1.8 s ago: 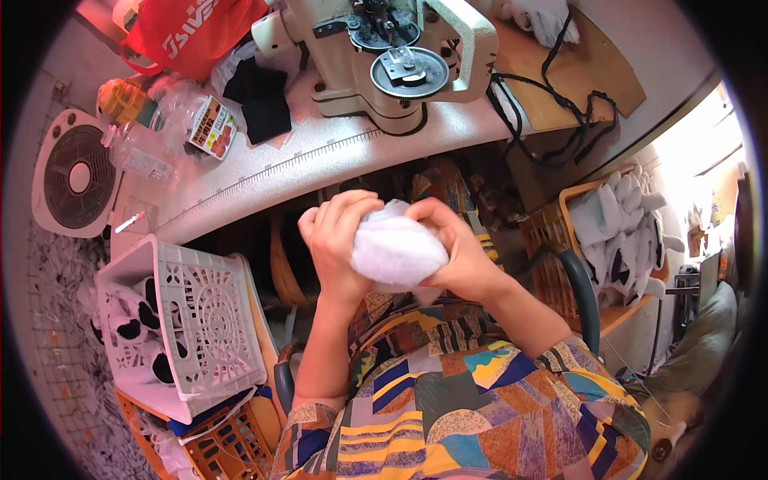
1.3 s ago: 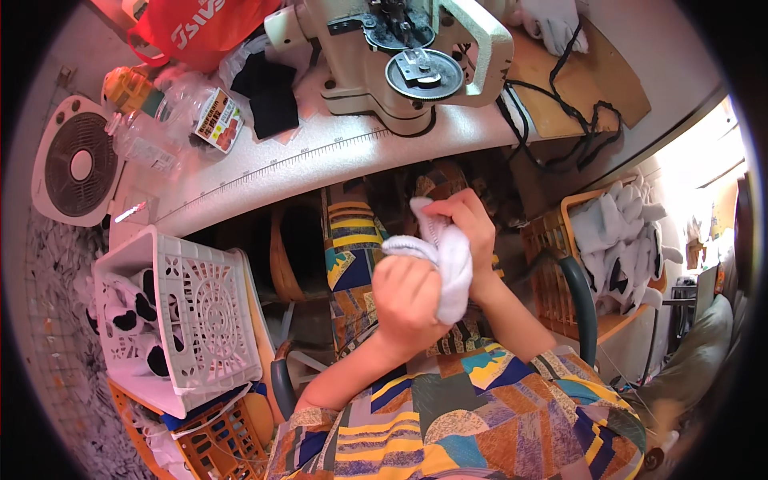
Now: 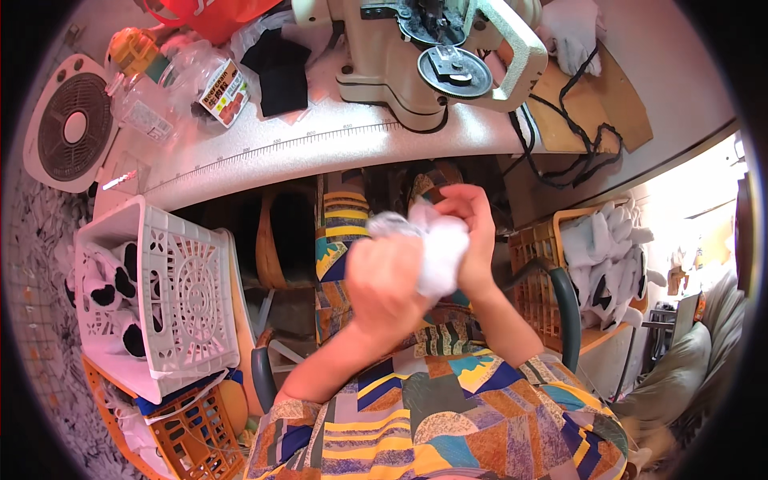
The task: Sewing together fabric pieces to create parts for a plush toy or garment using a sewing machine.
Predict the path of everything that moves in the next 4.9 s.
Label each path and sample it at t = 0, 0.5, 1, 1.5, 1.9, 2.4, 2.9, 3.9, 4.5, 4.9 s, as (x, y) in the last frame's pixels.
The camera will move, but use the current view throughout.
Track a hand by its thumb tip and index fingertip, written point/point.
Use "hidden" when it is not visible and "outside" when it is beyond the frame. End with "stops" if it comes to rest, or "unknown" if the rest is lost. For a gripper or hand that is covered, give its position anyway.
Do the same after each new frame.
white padded glove: (434, 246) (454, 251) (429, 240) (432, 242) (444, 224) (426, 191) (477, 233) (454, 240) (414, 208) (399, 182)
left hand: (422, 268)/(417, 249) (442, 276)/(441, 252) (414, 243)/(409, 230) (425, 239)/(415, 226) (442, 255)/(420, 236) (450, 235)/(457, 211) (467, 272)/(465, 262) (457, 275)/(451, 265) (443, 274)/(446, 266) (419, 240)/(421, 221)
right hand: (424, 234)/(444, 194) (437, 233)/(454, 214) (422, 255)/(427, 181) (424, 244)/(433, 188) (458, 210)/(493, 173) (454, 222)/(467, 215) (471, 199)/(512, 168) (456, 209)/(468, 169) (455, 224)/(449, 179) (410, 234)/(402, 205)

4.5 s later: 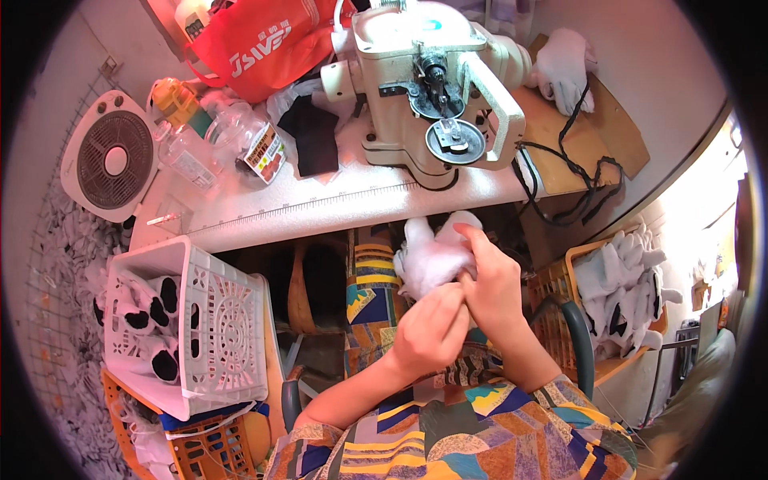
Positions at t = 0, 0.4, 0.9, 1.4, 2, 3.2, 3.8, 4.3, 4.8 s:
white padded glove: (432, 256) (419, 234) (375, 263) (360, 270) (343, 276) (372, 268) (378, 268) (378, 275) (383, 278)
left hand: (458, 311)/(460, 304) (438, 285)/(440, 268) (335, 213)/(379, 185) (312, 222)/(357, 187) (359, 242)/(351, 228) (396, 260)/(396, 233) (410, 271)/(397, 239) (401, 262)/(387, 239) (426, 266)/(406, 251)
right hand: (468, 268)/(461, 229) (430, 279)/(422, 253) (377, 337)/(377, 331) (364, 346)/(364, 339) (363, 349)/(360, 337) (381, 303)/(379, 284) (381, 321)/(378, 309) (407, 308)/(401, 283) (392, 327)/(386, 315)

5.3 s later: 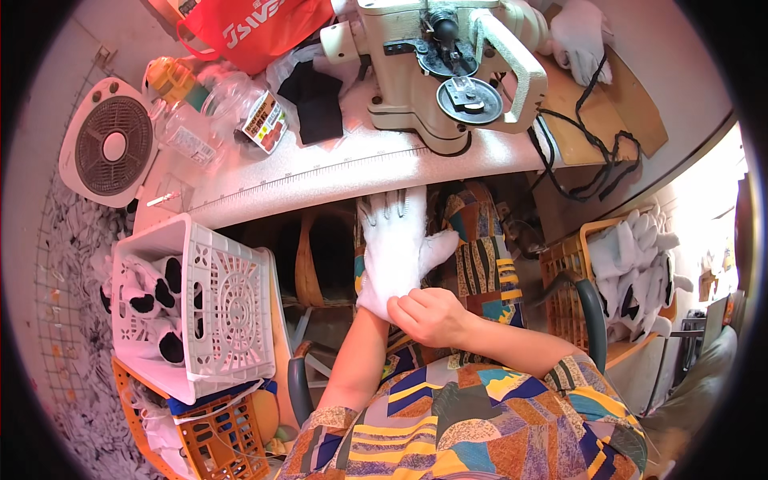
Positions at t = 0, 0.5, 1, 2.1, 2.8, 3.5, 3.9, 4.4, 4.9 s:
white padded glove: (395, 252) (400, 263) (403, 259) (473, 250) (387, 254) stops
black fabric cuff: (318, 112) (318, 112) (318, 112) (318, 112) (318, 112) (318, 112) (318, 112) (399, 187) (452, 252)
left hand: (450, 229)/(422, 191) (438, 238)/(422, 245) (450, 244)/(436, 195) (420, 306)/(429, 274) (326, 263)/(329, 262) (351, 193)/(341, 184) (322, 126)/(287, 112) (375, 182)/(361, 181) (399, 238)/(414, 232)
right hand: (406, 317)/(395, 303) (403, 324)/(396, 314) (406, 344)/(397, 331) (554, 172)/(539, 190) (512, 225)/(500, 234) (599, 345)/(605, 328) (549, 299)/(552, 250) (411, 200)/(418, 162) (468, 248)/(468, 248)

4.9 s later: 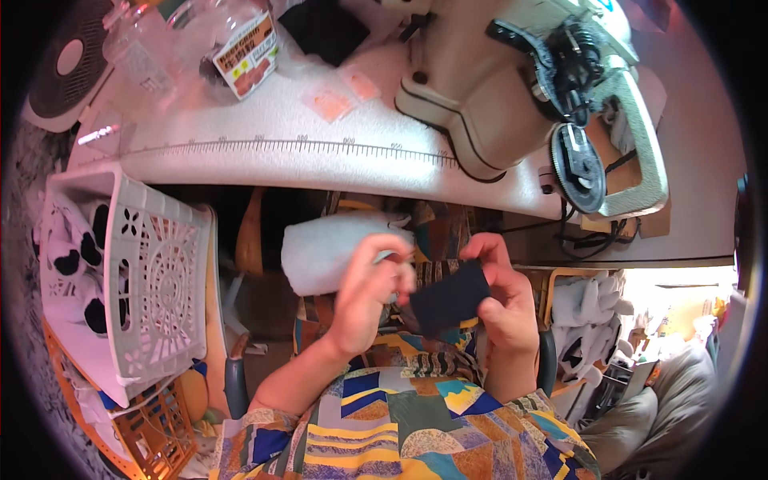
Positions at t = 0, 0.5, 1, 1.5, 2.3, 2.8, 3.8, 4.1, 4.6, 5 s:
white padded glove: (334, 252) (334, 252) (334, 252) (334, 252) (346, 255) (459, 332) (467, 323) (453, 233) (444, 236) (442, 233)
black fabric cuff: (449, 298) (462, 313) (432, 282) (426, 280) (515, 280) (552, 242) (435, 302) (451, 269) (446, 271) (449, 261)
left hand: (391, 266)/(407, 257) (441, 296)/(460, 298) (403, 269)/(429, 254) (413, 258)/(405, 254) (307, 244)/(299, 241) (408, 304)/(454, 311) (417, 340)/(426, 335) (434, 326)/(441, 319) (434, 315)/(430, 305) (433, 300)/(448, 288)
right hand: (478, 310)/(470, 300) (470, 278)/(460, 278) (436, 324)/(454, 310) (437, 322)/(451, 287) (583, 354)/(514, 282) (477, 372)/(513, 275) (472, 323)/(469, 294) (466, 346)/(469, 316) (480, 317)/(505, 297) (479, 302)/(500, 285)

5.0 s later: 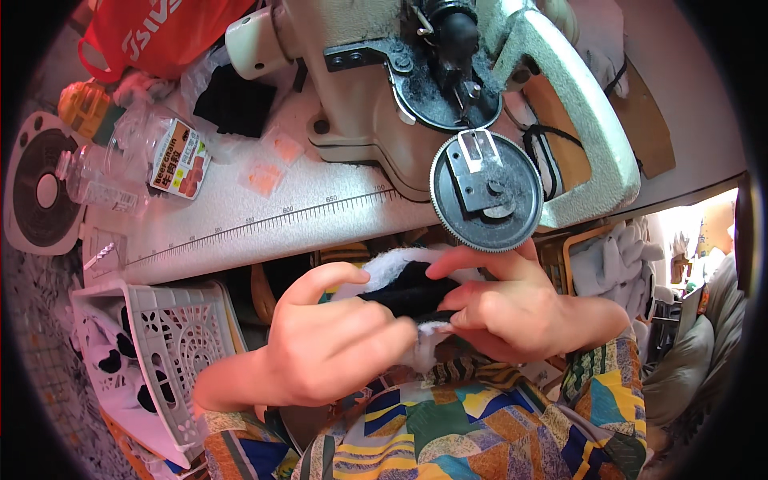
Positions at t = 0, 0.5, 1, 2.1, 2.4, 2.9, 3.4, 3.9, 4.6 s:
white padded glove: (394, 274) (422, 254) (451, 249) (406, 224) (424, 222) (394, 243) (399, 240) (413, 237) (396, 252)
black fabric cuff: (414, 295) (395, 233) (368, 148) (391, 180) (415, 179) (385, 180) (390, 179) (403, 176) (392, 179)
left hand: (392, 346)/(395, 337) (388, 177)/(391, 166) (378, 183)/(417, 149) (359, 193)/(352, 195) (396, 211)/(390, 195) (348, 200)/(332, 196) (341, 212)/(330, 202) (381, 208)/(376, 194) (349, 219)/(339, 205)
right hand: (451, 331)/(466, 313) (479, 177)/(467, 166) (487, 172)/(486, 141) (433, 274)/(448, 237) (445, 255)/(472, 199) (431, 274)/(428, 235) (421, 267)/(425, 224) (442, 249)/(467, 187) (397, 311)/(404, 240)

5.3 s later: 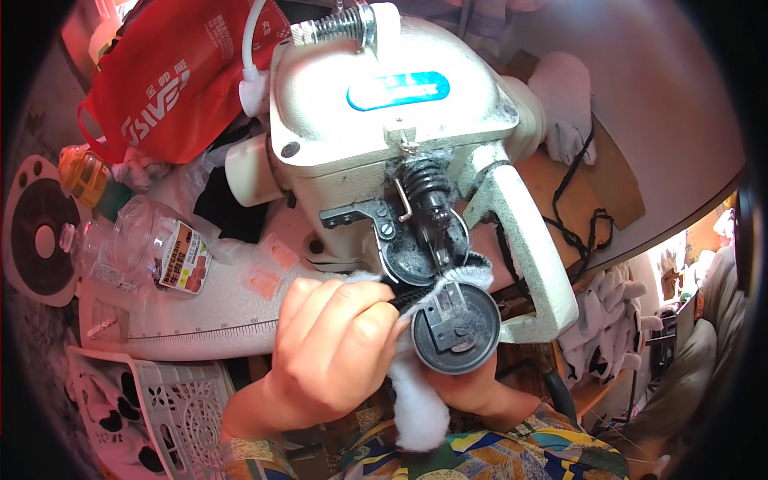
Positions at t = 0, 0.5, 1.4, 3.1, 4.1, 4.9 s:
white padded glove: (415, 378) (404, 370) (441, 384) (405, 367) (400, 348) (404, 359)
black fabric cuff: (406, 294) (388, 291) (385, 295) (378, 294) (377, 288) (370, 275)
left hand: (395, 316)/(387, 313) (360, 336)/(358, 325) (374, 339)/(372, 321) (357, 317)/(349, 318) (365, 334)/(328, 296) (390, 301)/(365, 342)
right hand: (404, 361)/(425, 306) (396, 375)/(387, 331) (426, 353)/(414, 318) (499, 388)/(509, 421) (427, 353)/(439, 284) (487, 311)/(511, 245)

